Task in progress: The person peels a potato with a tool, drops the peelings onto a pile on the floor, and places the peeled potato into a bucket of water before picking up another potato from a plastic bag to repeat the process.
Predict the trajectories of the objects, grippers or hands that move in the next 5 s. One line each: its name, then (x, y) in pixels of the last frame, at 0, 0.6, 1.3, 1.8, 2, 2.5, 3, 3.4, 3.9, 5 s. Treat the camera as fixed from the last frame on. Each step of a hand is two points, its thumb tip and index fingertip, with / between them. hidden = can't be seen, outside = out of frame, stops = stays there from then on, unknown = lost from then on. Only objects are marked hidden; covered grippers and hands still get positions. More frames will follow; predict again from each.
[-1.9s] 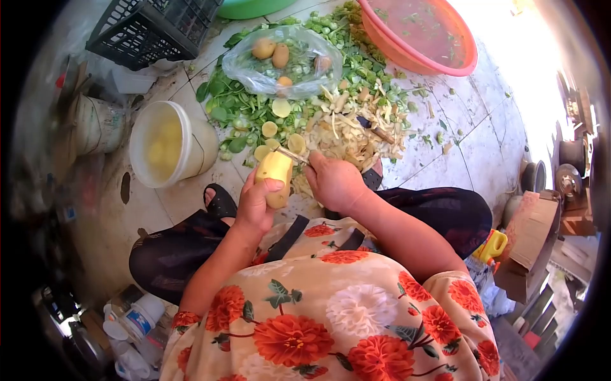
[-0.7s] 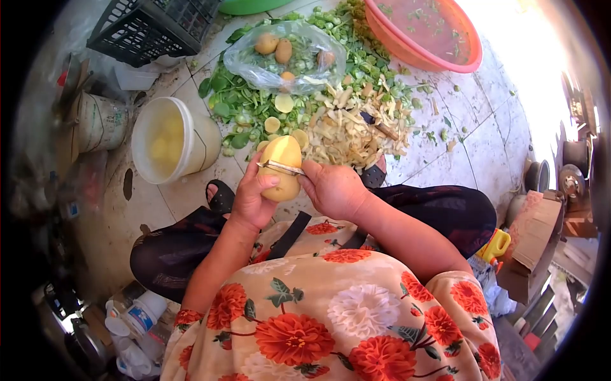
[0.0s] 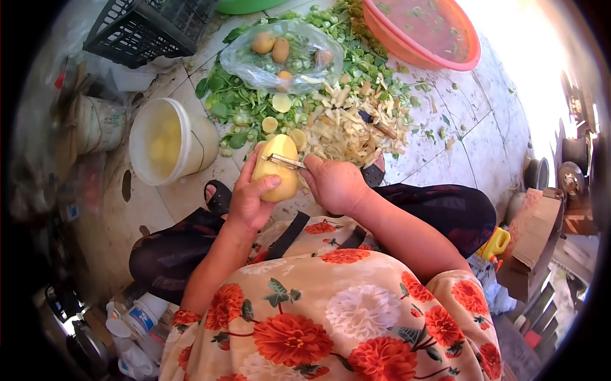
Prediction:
metal vegetable peeler: (290, 162) (290, 165) (302, 140) (285, 171) (315, 146) (287, 171) (286, 178) (306, 145) (309, 137) (302, 141)
left hand: (273, 178)/(269, 145) (265, 179)/(269, 145) (286, 187)/(289, 157) (281, 187)/(280, 159) (292, 199)/(285, 162) (291, 197)/(270, 156) (289, 199)/(270, 160) (295, 208)/(272, 160) (285, 203)/(264, 152) (271, 200)/(279, 153)
right hand: (306, 175)/(315, 173) (303, 177)/(314, 174) (301, 151)/(303, 161) (300, 183)/(309, 179) (323, 154)/(330, 153) (303, 181)/(315, 179) (299, 190)/(310, 187) (317, 155)/(327, 158) (320, 150)/(327, 156) (312, 156)/(321, 160)

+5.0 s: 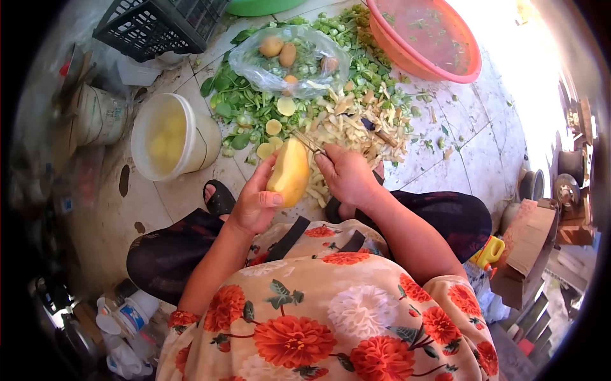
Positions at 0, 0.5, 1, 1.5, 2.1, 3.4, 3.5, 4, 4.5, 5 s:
large yellow potato: (289, 172) (284, 174) (283, 179) (288, 183) (286, 180) (277, 174) (274, 174) (279, 178) (288, 182) (275, 171)
metal vegetable peeler: (309, 143) (288, 182) (301, 154) (325, 155) (315, 153) (318, 140) (308, 147) (320, 136) (321, 131) (291, 156)
left hand: (279, 198)/(286, 153) (279, 189)/(284, 152) (276, 188)/(285, 161) (281, 200)/(295, 170) (273, 185)/(285, 160) (257, 177)/(282, 166) (254, 174)/(280, 164) (259, 179)/(283, 165) (275, 185)/(294, 168) (265, 166)/(273, 144)
right hand: (319, 158)/(327, 162) (302, 194)/(313, 191) (314, 168)/(324, 170) (329, 159)/(335, 162) (321, 162)/(328, 164) (324, 153)/(332, 159) (319, 157)/(327, 162) (327, 149)/(335, 155) (319, 146)/(327, 149) (293, 179)/(297, 178)

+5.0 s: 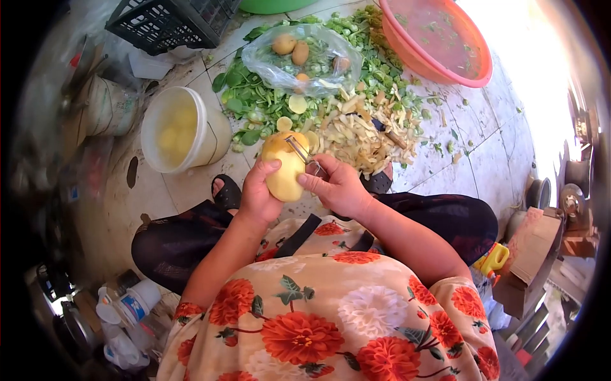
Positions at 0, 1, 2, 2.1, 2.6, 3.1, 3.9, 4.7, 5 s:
large yellow potato: (284, 167) (292, 184) (283, 177) (284, 175) (283, 172) (288, 178) (283, 179) (293, 180) (286, 182)
metal vegetable peeler: (302, 152) (307, 156) (302, 154) (300, 155) (302, 156) (295, 163) (298, 161) (317, 144) (303, 159)
left hand: (275, 161)/(284, 140) (305, 194)/(287, 161) (270, 156)/(285, 152) (273, 158)/(286, 153) (271, 152)/(282, 148) (283, 167)/(283, 147) (276, 170)/(282, 151) (288, 183)/(299, 155) (284, 176)/(292, 153)
right hand: (302, 175)/(306, 175) (321, 168)/(329, 171) (313, 168)/(323, 169) (311, 169)/(322, 170) (312, 169)/(323, 169) (307, 175)/(318, 174) (309, 174)/(319, 174) (325, 159)/(333, 163) (315, 173)/(323, 178)

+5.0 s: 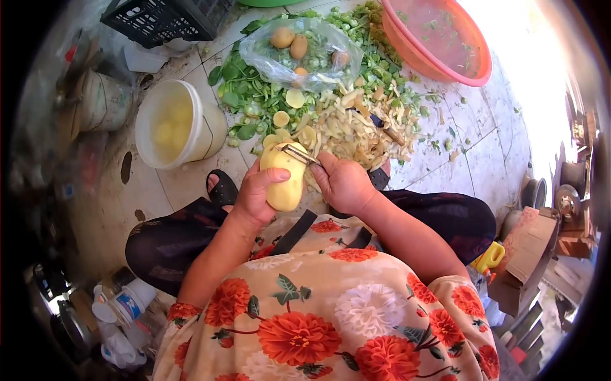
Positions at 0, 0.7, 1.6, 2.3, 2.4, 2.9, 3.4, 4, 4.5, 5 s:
metal vegetable peeler: (302, 155) (297, 167) (303, 155) (294, 164) (302, 155) (294, 165) (302, 158) (298, 160) (302, 154) (309, 144)
left hand: (283, 172)/(291, 149) (289, 175)/(289, 150) (300, 188)/(286, 152) (298, 192)/(280, 154) (302, 195)/(286, 157) (302, 188)/(287, 156) (299, 185)/(284, 154) (299, 188)/(284, 154) (296, 182)/(281, 147) (280, 168)/(277, 137)
right hand: (314, 169)/(322, 174) (311, 177)/(321, 174) (315, 169)/(326, 169) (307, 178)/(317, 173) (313, 170)/(324, 168) (305, 181)/(317, 179) (315, 171)/(324, 173) (309, 176)/(318, 177) (314, 170)/(325, 172) (318, 162)/(329, 163)

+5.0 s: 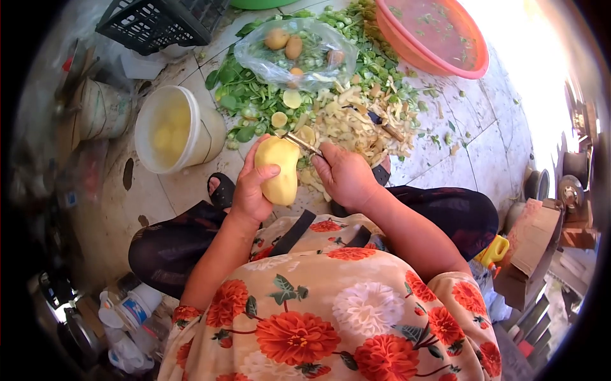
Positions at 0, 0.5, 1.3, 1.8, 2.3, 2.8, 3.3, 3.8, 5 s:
large yellow potato: (280, 170) (284, 174) (286, 173) (284, 175) (286, 175) (289, 173) (284, 170) (284, 174) (290, 179)
metal vegetable peeler: (305, 144) (316, 140) (291, 163) (289, 169) (308, 155) (320, 148) (305, 149) (305, 148) (318, 143)
left hand: (276, 169)/(273, 137) (280, 177)/(283, 142) (295, 183)/(288, 149) (294, 184)/(284, 153) (295, 189)/(284, 156) (298, 193)/(284, 151) (295, 189)/(275, 152) (293, 183)/(286, 158) (293, 188)/(297, 165)
right hand: (315, 161)/(325, 162) (316, 153)/(323, 158) (305, 175)/(317, 170) (304, 180)/(316, 179) (319, 166)/(328, 170) (330, 163)/(340, 166) (321, 163)/(331, 164) (316, 164)/(328, 166) (326, 154)/(336, 156)

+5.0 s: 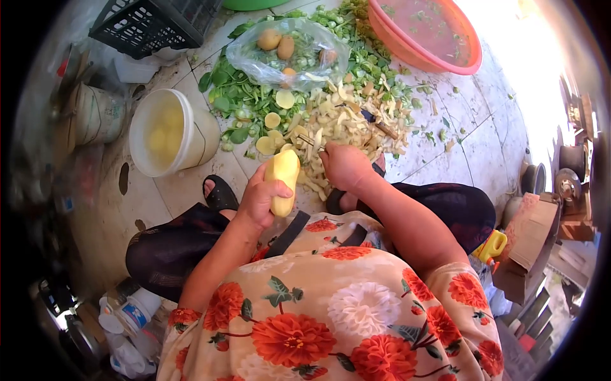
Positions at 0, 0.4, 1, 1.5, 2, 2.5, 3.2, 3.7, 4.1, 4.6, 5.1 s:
large yellow potato: (284, 179) (282, 179) (277, 177) (279, 175) (280, 174) (279, 173) (278, 175) (278, 174) (272, 160) (270, 172) (283, 171)
metal vegetable peeler: (311, 143) (311, 146) (283, 165) (290, 161) (310, 133) (308, 133) (286, 158) (283, 165) (284, 163) (292, 153) (318, 123)
left hand: (287, 188)/(290, 165) (288, 191)/(286, 160) (285, 186)/(278, 161) (292, 187)/(278, 156) (293, 188)/(279, 155) (290, 183)/(278, 155) (281, 175)/(285, 153) (288, 176)/(273, 154) (286, 182)/(267, 157) (281, 180)/(269, 157) (289, 179)/(274, 149)
right hand: (320, 153)/(330, 155) (320, 158)/(329, 160) (299, 177)/(310, 174) (307, 174)/(316, 170) (323, 146)/(333, 146) (318, 149)/(330, 150) (299, 170)/(312, 170) (296, 175)/(309, 173) (297, 172)/(308, 173) (299, 163)/(309, 164) (320, 134)/(330, 140)

